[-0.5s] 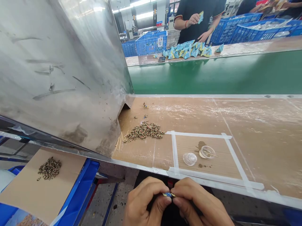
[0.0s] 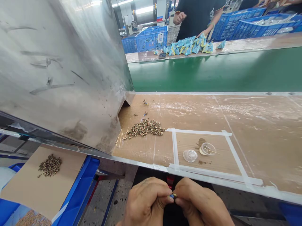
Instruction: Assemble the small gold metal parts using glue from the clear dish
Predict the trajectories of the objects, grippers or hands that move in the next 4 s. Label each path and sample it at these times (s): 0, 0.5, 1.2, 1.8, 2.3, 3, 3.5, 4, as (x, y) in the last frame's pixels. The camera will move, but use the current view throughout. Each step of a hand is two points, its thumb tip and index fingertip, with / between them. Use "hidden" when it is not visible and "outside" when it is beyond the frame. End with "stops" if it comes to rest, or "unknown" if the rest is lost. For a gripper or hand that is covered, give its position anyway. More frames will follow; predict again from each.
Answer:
small gold and blue metal part: (173, 196) (174, 200) (176, 197) (176, 198) (175, 197) (178, 202) (174, 193) (176, 195)
left hand: (173, 197)/(173, 200) (170, 194)/(174, 203) (171, 195)/(177, 202) (171, 194)/(177, 203) (172, 196)/(176, 204) (176, 198)/(178, 205) (172, 196)/(176, 199) (173, 193)/(176, 195)
right hand: (179, 193)/(177, 208) (178, 195)/(181, 213) (179, 195)/(184, 210) (180, 194)/(186, 211) (179, 195)/(184, 211) (182, 197)/(185, 212) (180, 197)/(178, 205) (188, 194)/(181, 191)

